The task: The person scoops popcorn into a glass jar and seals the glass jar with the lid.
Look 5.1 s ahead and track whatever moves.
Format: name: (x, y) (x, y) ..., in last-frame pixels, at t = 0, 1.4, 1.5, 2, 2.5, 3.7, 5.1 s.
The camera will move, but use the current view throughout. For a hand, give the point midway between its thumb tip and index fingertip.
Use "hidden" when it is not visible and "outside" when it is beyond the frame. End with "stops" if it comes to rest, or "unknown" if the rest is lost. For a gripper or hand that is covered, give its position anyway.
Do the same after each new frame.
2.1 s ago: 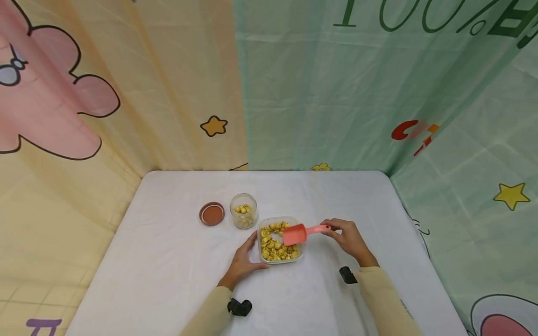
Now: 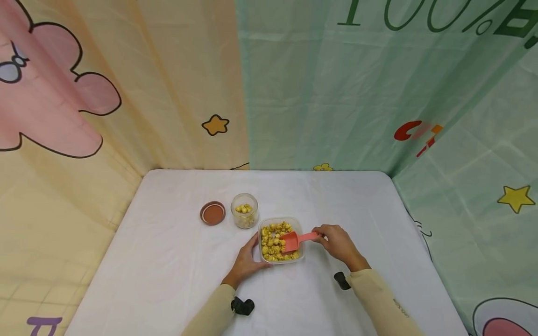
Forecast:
pink plastic scoop: (294, 241) (287, 242) (287, 242) (287, 242) (288, 242) (290, 239) (292, 220)
left hand: (265, 248) (265, 248) (265, 248) (265, 248) (264, 248) (264, 248) (234, 241)
right hand: (311, 240) (299, 241) (299, 242) (299, 242) (303, 241) (309, 241) (313, 222)

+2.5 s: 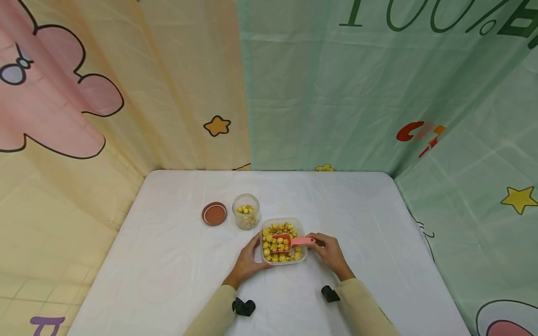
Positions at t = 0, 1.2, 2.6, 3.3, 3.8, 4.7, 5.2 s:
pink plastic scoop: (289, 243) (292, 240) (294, 221) (289, 207) (282, 201) (267, 198) (266, 197)
left hand: (266, 249) (266, 249) (236, 242) (229, 222) (236, 213) (240, 209) (240, 209)
right hand: (304, 242) (311, 242) (315, 223) (310, 209) (301, 201) (285, 196) (281, 194)

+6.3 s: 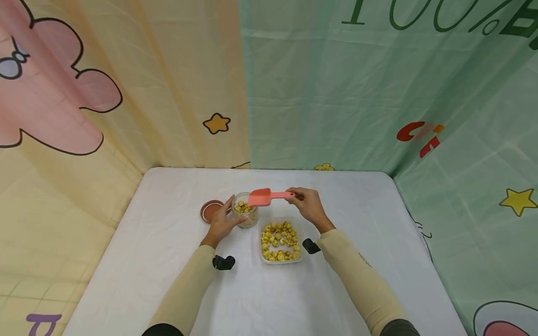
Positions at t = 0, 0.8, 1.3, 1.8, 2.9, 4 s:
pink plastic scoop: (266, 197) (275, 202) (286, 210) (294, 218) (299, 226) (294, 230)
left hand: (238, 207) (230, 216) (232, 228) (239, 238) (260, 246) (263, 247)
right hand: (284, 196) (294, 203) (306, 211) (315, 219) (315, 225) (308, 231)

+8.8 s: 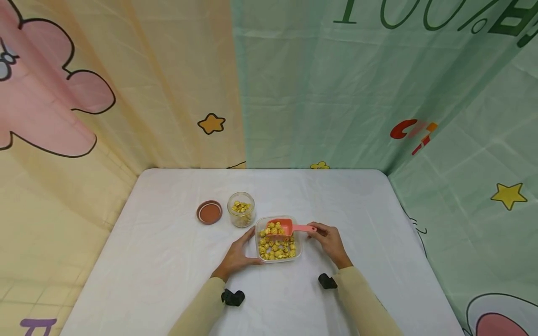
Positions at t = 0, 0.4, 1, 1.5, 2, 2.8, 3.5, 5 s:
pink plastic scoop: (287, 228) (288, 222) (288, 211) (283, 203) (279, 195) (268, 194) (263, 196) (261, 195)
left hand: (258, 245) (254, 245) (234, 236) (225, 221) (231, 211) (235, 208) unknown
right hand: (305, 229) (307, 225) (307, 214) (303, 204) (298, 196) (286, 193) (280, 193) (277, 193)

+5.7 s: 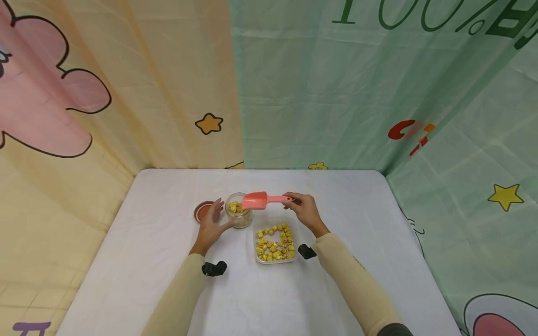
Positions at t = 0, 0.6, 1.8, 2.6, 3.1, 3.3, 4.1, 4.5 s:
pink plastic scoop: (261, 200) (272, 207) (290, 225) (295, 234) (295, 237) (294, 239) (292, 241) (289, 242)
left hand: (226, 211) (225, 222) (239, 243) (255, 249) stops
right hand: (280, 200) (291, 208) (311, 225) (314, 233) (312, 234) (310, 235) (304, 239) (302, 240)

